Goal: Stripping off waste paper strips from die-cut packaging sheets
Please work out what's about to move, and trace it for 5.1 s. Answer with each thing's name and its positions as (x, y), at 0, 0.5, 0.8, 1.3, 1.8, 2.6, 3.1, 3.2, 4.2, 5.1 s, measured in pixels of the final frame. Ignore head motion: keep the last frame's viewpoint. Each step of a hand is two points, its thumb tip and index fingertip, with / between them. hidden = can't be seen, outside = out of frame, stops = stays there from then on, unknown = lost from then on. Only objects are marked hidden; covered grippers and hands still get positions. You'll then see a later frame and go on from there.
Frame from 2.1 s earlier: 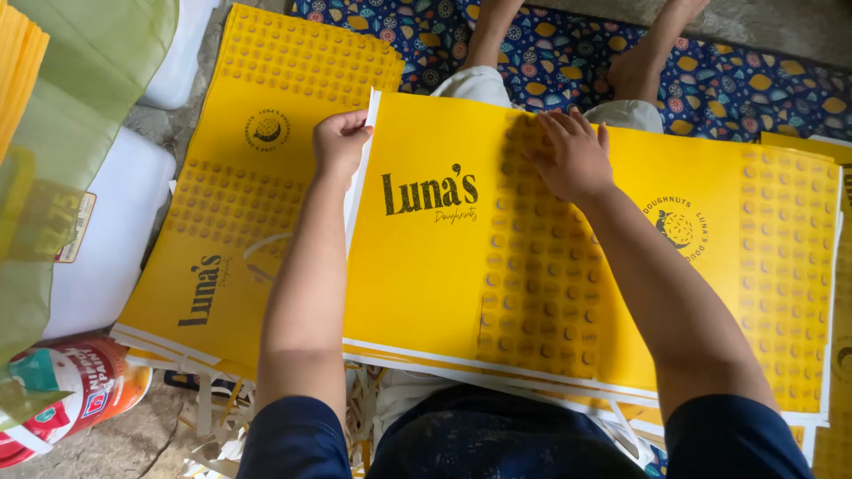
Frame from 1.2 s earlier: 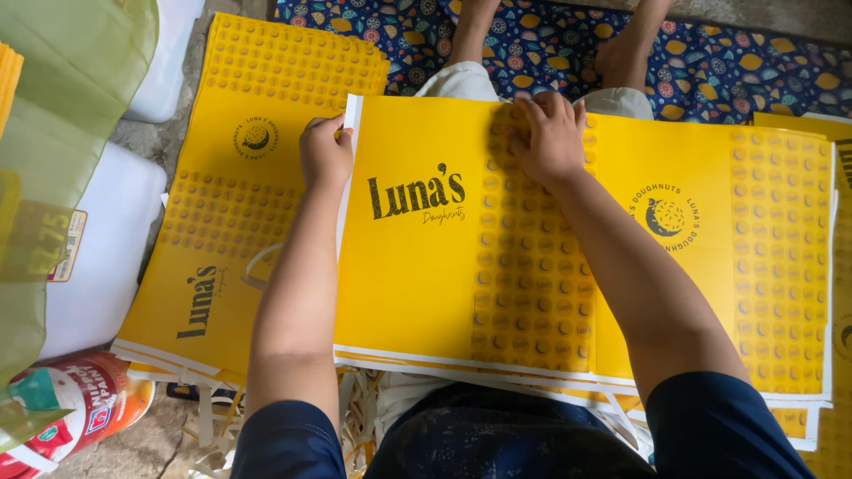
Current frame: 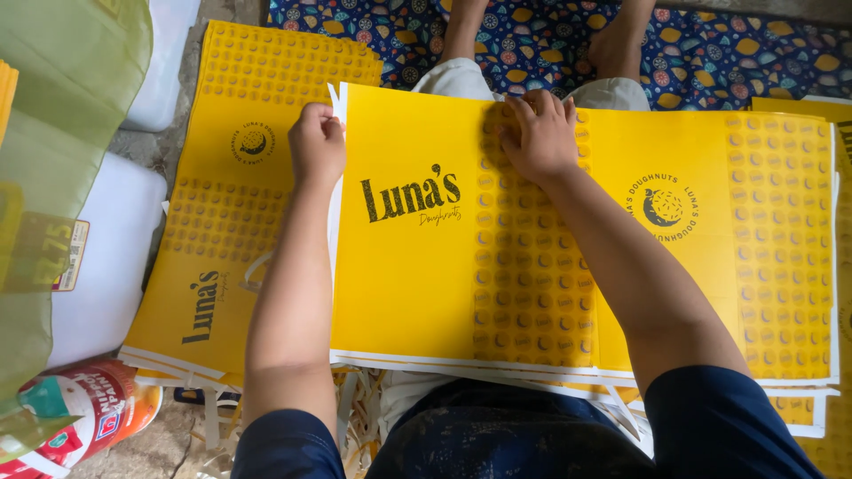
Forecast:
long white waste paper strip: (334, 213) (333, 193) (350, 235) (349, 271) (354, 264) (374, 281) (359, 295) (372, 316) (516, 241) outside
left hand: (329, 121)/(334, 117) (329, 97)/(330, 90) (369, 113)/(375, 113) (333, 272)/(339, 265) (364, 275)/(346, 263) (370, 344)/(358, 321) (372, 373)/(369, 344) (372, 401)/(375, 364) (488, 299)/(456, 222) (514, 335)/(519, 326)
right hand: (502, 131)/(507, 100) (532, 130)/(541, 92) (443, 210)/(446, 162) (424, 236)/(423, 183) (424, 236)/(423, 185) (423, 233)/(422, 181) (488, 306)/(466, 239) (484, 305)/(464, 238) (576, 322)/(554, 314) outside

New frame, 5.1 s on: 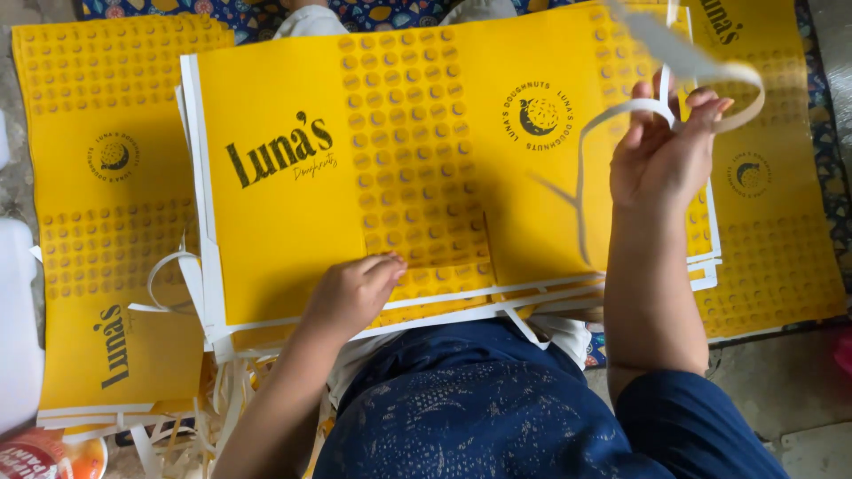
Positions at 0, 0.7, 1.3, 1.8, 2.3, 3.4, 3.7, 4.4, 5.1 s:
yellow Luna's die-cut packaging sheet: (453, 157) (464, 155) (480, 136) (480, 108) (397, 131) (360, 157) (360, 157) (355, 156) (359, 148)
long white waste paper strip: (679, 100) (587, 168) (834, 221) (799, 166) (680, 166) (626, 205) (592, 185) (595, 196) (595, 154)
left hand: (399, 275)/(403, 265) (418, 271)/(409, 269) (401, 261)/(397, 264) (375, 243)/(372, 253) (260, 264)/(270, 270) (526, 256)/(507, 188) (527, 256)/(506, 188) (521, 262)/(505, 194) (529, 254)/(507, 185)
right hand: (731, 104)/(696, 100) (540, 285)/(548, 229) (709, 233)/(687, 234) (634, 262)/(666, 204) (635, 241)/(636, 232) (636, 219)/(638, 203) (623, 174)/(631, 174) (606, 96)/(613, 105) (661, 8)/(658, 28)

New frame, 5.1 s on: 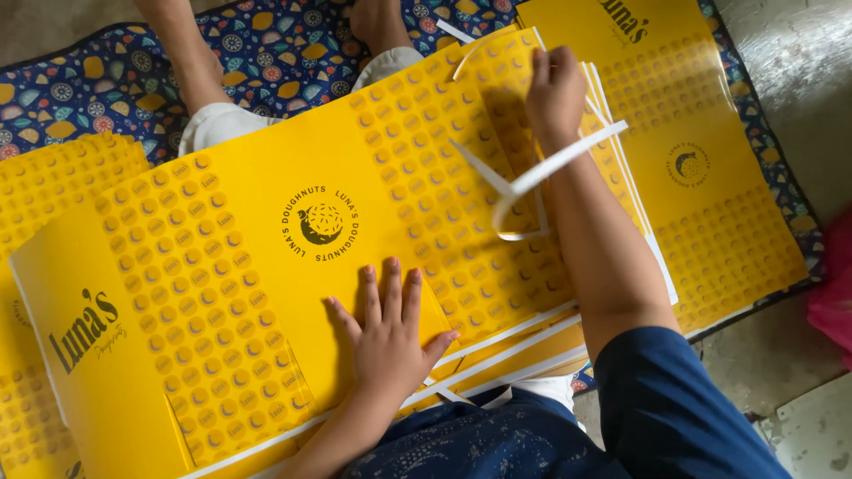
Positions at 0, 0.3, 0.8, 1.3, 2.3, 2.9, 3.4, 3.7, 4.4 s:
long white waste paper strip: (513, 200) (538, 245) (547, 272) (495, 297) (529, 272) (410, 349) (380, 302) (376, 310) (358, 364)
left hand: (455, 331)/(416, 269) (457, 329)/(421, 267) (460, 333)/(412, 267) (475, 335)/(491, 311) (406, 303)/(407, 285) (188, 331)/(189, 313) (300, 313)/(301, 296) (413, 386)/(391, 293) (308, 329)/(300, 269)
right hand: (536, 54)/(540, 71) (601, 40)/(588, 66) (548, 68)/(540, 82) (354, 177)/(365, 173) (724, 146)/(712, 135) (451, 281)/(467, 264) (369, 354)/(381, 342) (368, 376)/(389, 337) (372, 376)/(379, 366)

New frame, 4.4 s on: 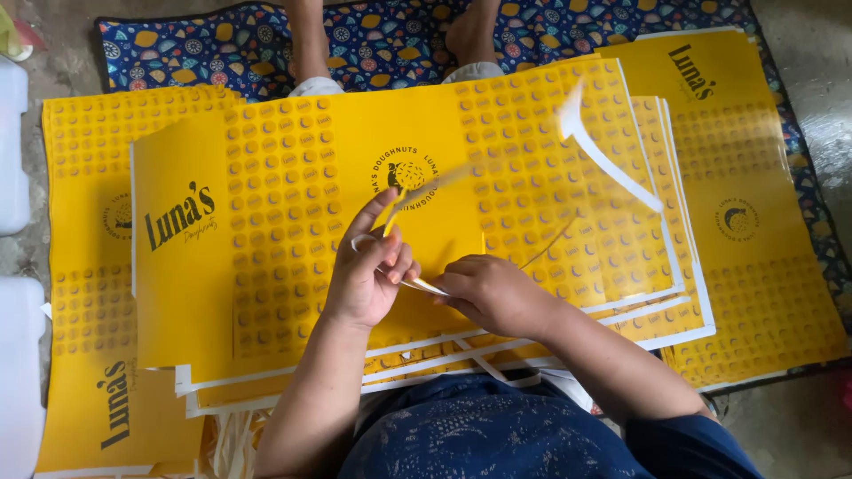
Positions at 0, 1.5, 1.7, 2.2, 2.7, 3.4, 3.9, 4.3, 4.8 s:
long white waste paper strip: (426, 283) (456, 291) (414, 257) (387, 281) (437, 300) (344, 288) (361, 300) (361, 320) (208, 475)
left hand: (396, 236)/(394, 192) (469, 355)/(462, 360) (400, 251)/(418, 242) (309, 225)/(319, 215) (443, 267)/(454, 274) (338, 267)/(306, 257) (312, 319)/(210, 253) (377, 349)/(355, 293) (244, 471)/(186, 472)
right hand: (435, 298)/(441, 293) (462, 249)/(453, 139) (446, 206)/(455, 227) (405, 310)/(402, 293) (431, 364)/(438, 349) (391, 366)/(397, 262) (421, 302)/(417, 304) (395, 303)/(393, 299) (205, 455)/(193, 458)

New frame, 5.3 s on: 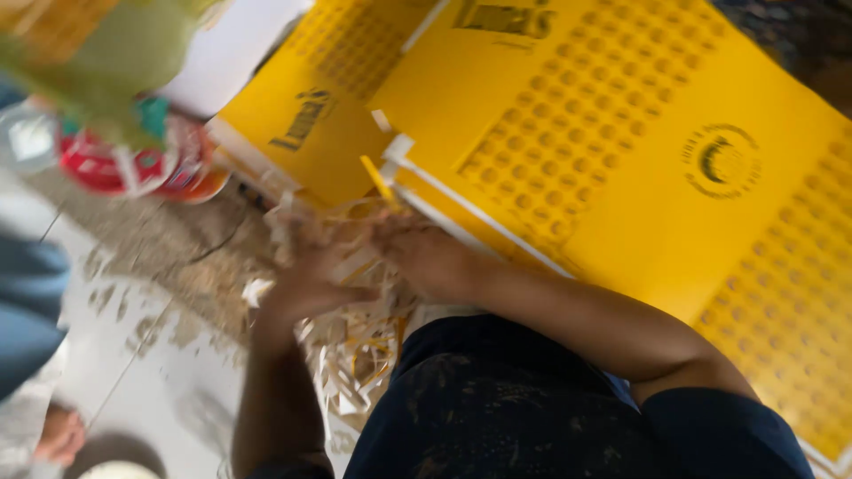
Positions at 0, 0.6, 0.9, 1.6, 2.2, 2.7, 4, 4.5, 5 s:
yellow Luna's die-cut packaging sheet: (632, 133) (632, 133) (632, 133) (632, 133) (632, 133) (636, 133) (599, 125) (590, 137) (610, 156)
left hand: (403, 288)/(379, 225) (573, 215)/(559, 132) (574, 215)/(552, 127) (574, 218)/(554, 130) (574, 218)/(555, 129) (579, 219)/(560, 129) (467, 12)/(436, 42) (436, 56)/(408, 48) (419, 54)/(409, 50)
right hand: (389, 265)/(367, 242) (801, 319)/outside (829, 348)/outside (805, 320)/outside (846, 330)/outside (845, 319)/outside outside outside outside

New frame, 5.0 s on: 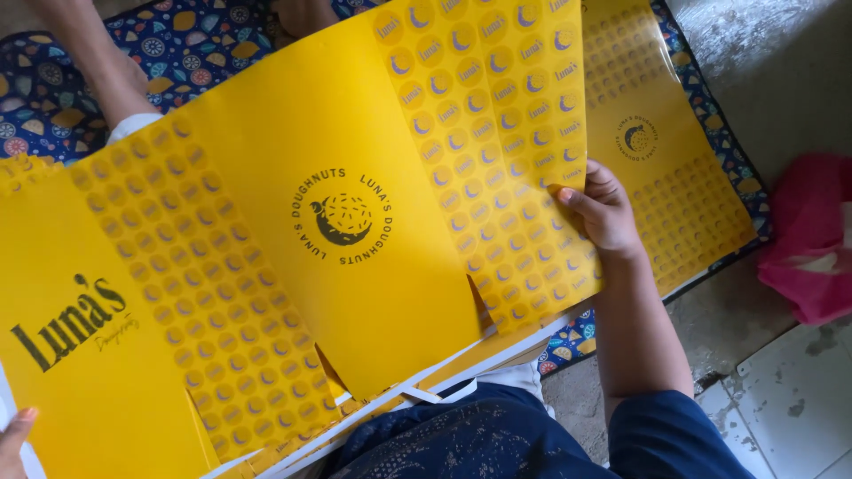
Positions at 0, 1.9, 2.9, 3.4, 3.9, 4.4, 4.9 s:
yellow Luna's die-cut packaging sheet: (253, 259) (283, 228) (211, 261) (91, 249) outside outside outside
left hand: (35, 400)/(30, 399) outside outside outside outside outside outside

